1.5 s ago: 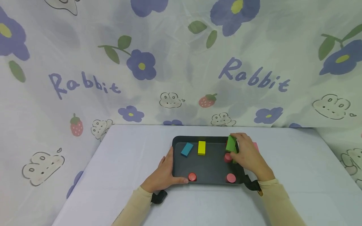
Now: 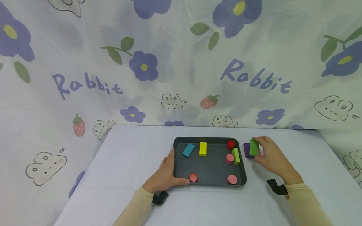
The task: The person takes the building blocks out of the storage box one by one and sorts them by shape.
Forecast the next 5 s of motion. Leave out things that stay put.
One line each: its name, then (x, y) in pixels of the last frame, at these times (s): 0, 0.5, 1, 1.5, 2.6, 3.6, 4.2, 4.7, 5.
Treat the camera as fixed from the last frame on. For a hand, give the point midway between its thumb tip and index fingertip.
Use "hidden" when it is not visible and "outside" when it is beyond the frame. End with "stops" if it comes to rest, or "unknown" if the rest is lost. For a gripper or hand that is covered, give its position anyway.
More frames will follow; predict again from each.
green rectangular block: (254, 148) (262, 148) stops
right hand: (250, 149) (257, 149) (260, 150) (260, 151) (258, 152) (252, 148) (239, 143) (228, 139) (223, 138)

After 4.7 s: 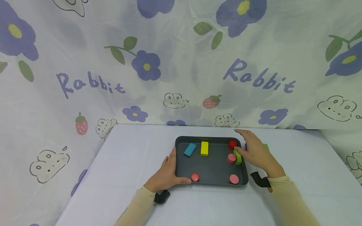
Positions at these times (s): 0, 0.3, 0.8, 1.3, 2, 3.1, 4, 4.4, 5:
right hand: (231, 139) (225, 138) (214, 136) (204, 138) (198, 141) (197, 149) stops

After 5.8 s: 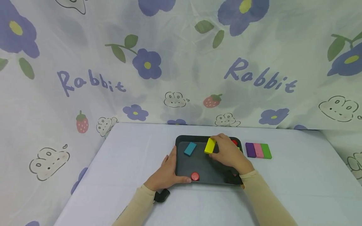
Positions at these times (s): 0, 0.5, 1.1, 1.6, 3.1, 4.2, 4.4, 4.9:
yellow rectangular block: (210, 146) (216, 145) (225, 146) (233, 146) (260, 148) (271, 150) (272, 149) (275, 149)
right hand: (205, 148) (212, 146) (221, 148) (229, 147) (255, 150) (266, 152) (268, 152) (271, 152)

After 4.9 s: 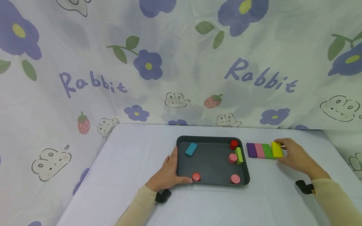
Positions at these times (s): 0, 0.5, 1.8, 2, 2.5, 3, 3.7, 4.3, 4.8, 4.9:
right hand: (272, 152) (272, 153) (272, 152) (270, 151) (261, 148) (248, 145) (230, 138) (215, 137) (203, 137) (201, 138)

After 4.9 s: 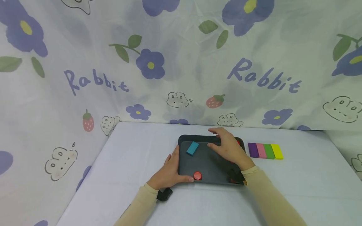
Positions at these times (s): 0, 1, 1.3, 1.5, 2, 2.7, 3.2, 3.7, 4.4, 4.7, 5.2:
blue rectangular block: (192, 148) (192, 148) (192, 148) (192, 148) (192, 149) (192, 149) (193, 149) (194, 147) (200, 147) (204, 146) (210, 146)
right hand: (203, 138) (189, 144) (188, 146) (187, 147) (186, 149) (186, 150) (187, 150) (189, 148) (194, 147) (197, 146) (204, 147)

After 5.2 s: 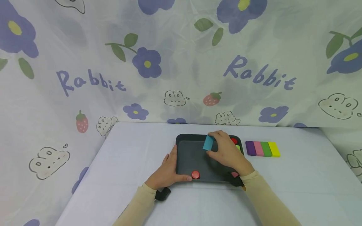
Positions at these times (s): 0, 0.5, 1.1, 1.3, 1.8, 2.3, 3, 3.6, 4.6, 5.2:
blue rectangular block: (208, 143) (216, 143) (229, 144) (233, 145) (242, 146) (249, 148) (260, 150) (269, 151) (281, 149) (284, 149)
right hand: (202, 144) (211, 143) (225, 144) (228, 145) (237, 146) (244, 149) (255, 151) (264, 152) (275, 151) (279, 151)

